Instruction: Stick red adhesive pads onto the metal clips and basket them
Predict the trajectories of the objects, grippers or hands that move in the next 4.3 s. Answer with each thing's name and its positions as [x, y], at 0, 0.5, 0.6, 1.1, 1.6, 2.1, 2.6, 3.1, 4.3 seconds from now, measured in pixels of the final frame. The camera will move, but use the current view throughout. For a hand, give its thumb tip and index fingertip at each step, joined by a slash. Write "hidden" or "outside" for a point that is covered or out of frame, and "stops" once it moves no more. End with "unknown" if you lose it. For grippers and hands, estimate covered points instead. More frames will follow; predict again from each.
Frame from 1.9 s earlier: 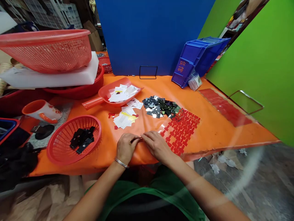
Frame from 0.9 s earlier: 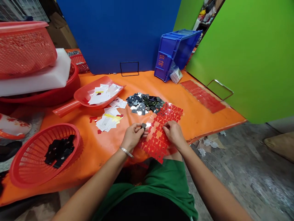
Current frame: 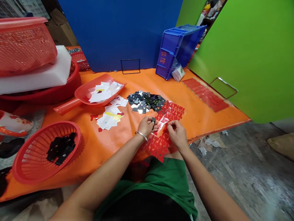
small dark metal clip: [153, 120] [146, 136] [145, 139] [144, 139] [144, 139] [144, 139] [144, 140] [143, 139] hidden
left hand: [155, 122]/[154, 120] [149, 144]/[149, 133] [146, 147]/[148, 137] [145, 148]/[147, 138] [146, 147]/[148, 137] [148, 142]/[147, 138] [147, 142]/[147, 138] [147, 142]/[147, 139] [76, 142]/[80, 135]
right hand: [169, 125]/[169, 126] [151, 135]/[155, 135] [147, 138]/[151, 138] [146, 141]/[148, 139] [146, 140]/[148, 139] [146, 140]/[147, 140] [146, 136]/[147, 138] [146, 136]/[151, 128] [142, 103]/[139, 104]

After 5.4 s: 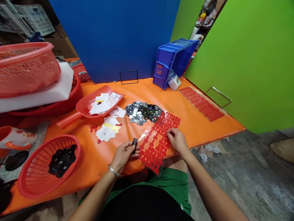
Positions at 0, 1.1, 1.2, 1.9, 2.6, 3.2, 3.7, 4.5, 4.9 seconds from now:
small dark metal clip: [135, 144] [149, 130] [153, 129] [155, 129] [139, 141] [137, 142] stops
small red adhesive pad: hidden hidden hidden [163, 132] [140, 144] stops
left hand: [137, 145]/[137, 145] [152, 130]/[151, 131] [156, 129]/[154, 130] [158, 134]/[156, 130] [142, 148]/[143, 140] [142, 149]/[143, 141] [141, 147]/[142, 142] stops
right hand: [169, 133]/[167, 134] [164, 130]/[163, 132] [164, 130]/[163, 132] [164, 130]/[167, 131] [140, 142]/[144, 140] [139, 143]/[143, 141] [139, 144]/[142, 143] [141, 140]/[142, 141] [140, 140]/[144, 136]

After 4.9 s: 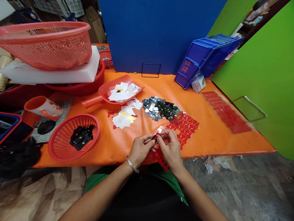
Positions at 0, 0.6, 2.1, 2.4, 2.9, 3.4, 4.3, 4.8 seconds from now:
small dark metal clip: hidden hidden [138, 133] [134, 129] [146, 137] [150, 137] [148, 138] [148, 138]
small red adhesive pad: hidden hidden hidden hidden hidden hidden [159, 145] [149, 140]
left hand: [158, 140]/[159, 136] [87, 125]/[88, 120] [137, 133]/[138, 134] [134, 132]/[134, 130] [149, 138]/[145, 140] [151, 139]/[148, 140] [149, 140]/[149, 139] [149, 142]/[149, 138]
right hand: [159, 134]/[162, 131] [160, 119]/[160, 122] [144, 136]/[139, 131] [166, 127]/[165, 126] [162, 146]/[163, 149] [156, 148]/[155, 149] [159, 144]/[162, 145] [150, 139]/[152, 140]

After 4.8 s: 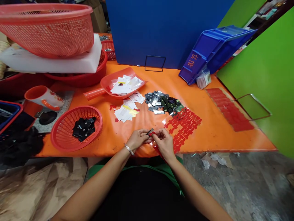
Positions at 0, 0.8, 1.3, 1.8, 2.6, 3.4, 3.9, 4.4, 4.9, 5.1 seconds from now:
small dark metal clip: hidden hidden hidden hidden hidden hidden [150, 122] [148, 130] [157, 135] [161, 134]
left hand: [151, 136]/[152, 132] [151, 136]/[152, 132] [153, 134]/[152, 133] [152, 134]/[151, 133] [152, 134]/[151, 133] [78, 115]/[77, 108] [145, 128]/[144, 124] [151, 129]/[150, 130] [160, 137]/[159, 135] [162, 138]/[161, 136]
right hand: [153, 133]/[155, 134] [152, 133]/[154, 133] [152, 133]/[153, 134] [155, 131]/[155, 132] [152, 131]/[156, 128] unknown

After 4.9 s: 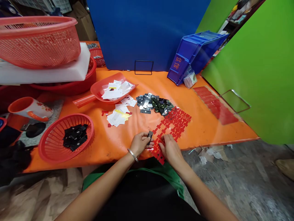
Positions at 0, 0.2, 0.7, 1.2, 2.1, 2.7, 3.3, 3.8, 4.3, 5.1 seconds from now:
small red adhesive pad: hidden hidden [166, 141] [154, 135] [153, 135] [153, 135] [153, 134] [153, 135] [153, 136] hidden
left hand: [152, 138]/[152, 136] [154, 138]/[154, 136] [154, 138]/[152, 136] [155, 142]/[154, 138] [155, 142]/[154, 138] [155, 141]/[154, 138] [155, 138]/[154, 138] [155, 138]/[154, 139] [155, 139]/[155, 139] [62, 127]/[62, 122]
right hand: [161, 142]/[161, 141] [161, 143]/[160, 145] [165, 139]/[166, 142] [154, 136]/[156, 137] [153, 136]/[157, 136] [154, 136]/[156, 136] [156, 135]/[156, 135] [155, 134]/[156, 136] [155, 133]/[156, 139] [151, 120]/[149, 122]

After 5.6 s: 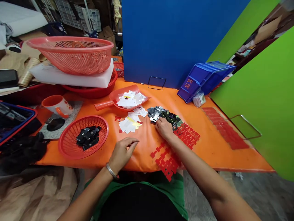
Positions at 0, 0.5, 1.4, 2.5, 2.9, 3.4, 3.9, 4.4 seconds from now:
small dark metal clip: [154, 122] [150, 137] [146, 137] [161, 148] stops
small red adhesive pad: hidden hidden hidden hidden hidden [169, 156] [162, 151] [161, 150]
left hand: [137, 142]/[140, 142] [149, 138]/[149, 137] [143, 139]/[143, 139] [159, 150]/[160, 150] [159, 150]/[161, 150] [162, 155]/[161, 151] [161, 157]/[161, 149] [160, 157]/[161, 150]
right hand: [158, 123]/[156, 125] [153, 138]/[151, 139] [169, 139]/[167, 138] [166, 163]/[166, 164] [165, 162]/[164, 166] [169, 155]/[172, 157] [162, 150]/[165, 151] [161, 150]/[165, 151]

